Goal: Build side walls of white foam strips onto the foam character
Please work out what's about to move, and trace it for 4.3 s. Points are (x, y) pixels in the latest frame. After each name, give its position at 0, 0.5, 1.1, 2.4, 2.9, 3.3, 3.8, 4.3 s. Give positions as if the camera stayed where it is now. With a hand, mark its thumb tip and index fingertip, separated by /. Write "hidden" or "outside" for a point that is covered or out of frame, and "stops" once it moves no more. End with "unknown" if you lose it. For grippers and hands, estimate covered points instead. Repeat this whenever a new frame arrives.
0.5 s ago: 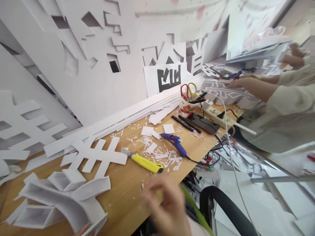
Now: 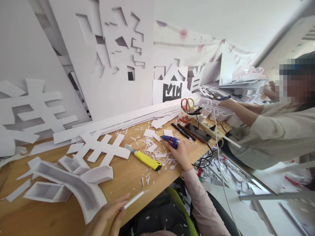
blue hot glue gun: (172, 141) (181, 183) (168, 203) (171, 192) (172, 189) (173, 185) (173, 186) (168, 188)
short white foam strip: hidden (133, 186) (132, 189) (126, 193) (122, 198) (122, 199) (121, 200) (116, 203)
right hand: (167, 141)/(170, 145) (180, 197)/(169, 193) (167, 234)/(169, 210) (167, 211)/(169, 201) (168, 204)/(164, 192) (177, 191)/(163, 179) (177, 190)/(165, 178) (169, 195)/(160, 192)

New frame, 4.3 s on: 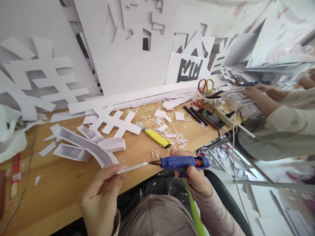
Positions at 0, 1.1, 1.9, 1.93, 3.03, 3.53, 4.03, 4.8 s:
blue hot glue gun: (184, 163) (182, 163) (182, 163) (182, 163) (181, 172) (183, 174) (187, 166) (193, 160)
short white foam strip: (133, 168) (134, 169) (132, 167) (132, 167) (144, 167) (154, 179) (152, 180) (148, 184)
left hand: (124, 170)/(119, 168) (126, 172)/(119, 169) (125, 169)/(116, 167) (125, 169)/(116, 167) (138, 180)/(135, 184) (148, 198)/(143, 197) (147, 199)/(142, 200) (143, 203)/(136, 205)
right hand: (187, 167)/(174, 165) (193, 171)/(177, 168) (189, 169)/(175, 165) (189, 169)/(175, 166) (191, 196)/(173, 193) (195, 205)/(178, 189) (198, 187)/(181, 168) (210, 184)/(188, 165)

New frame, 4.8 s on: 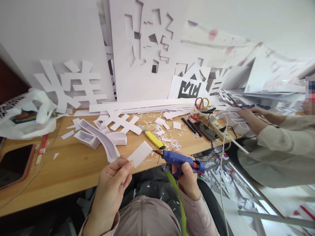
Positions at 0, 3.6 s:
blue hot glue gun: (182, 161) (178, 127)
right hand: (183, 162)/(173, 155) (201, 135)/(205, 125)

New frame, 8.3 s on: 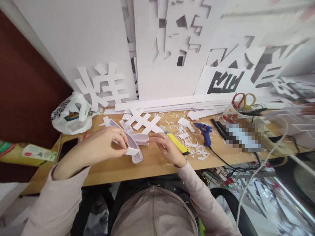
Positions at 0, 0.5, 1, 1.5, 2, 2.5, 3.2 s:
short white foam strip: (131, 151) (137, 161) stops
left hand: (125, 150)/(123, 154) (130, 158)/(132, 160) (133, 159)/(135, 160) (133, 160)/(135, 162) (135, 161)/(137, 163) (136, 161)/(136, 165) (135, 160)/(137, 161)
right hand: (157, 142)/(147, 142) (150, 148)/(136, 152) (152, 148)/(135, 152) stops

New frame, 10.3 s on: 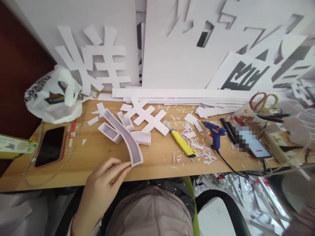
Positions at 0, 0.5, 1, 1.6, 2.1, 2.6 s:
left hand: (126, 167)/(130, 166) (135, 163)/(137, 165) (122, 160)/(122, 164) (131, 156)/(127, 156) (131, 159)/(127, 160) (131, 159)/(127, 160)

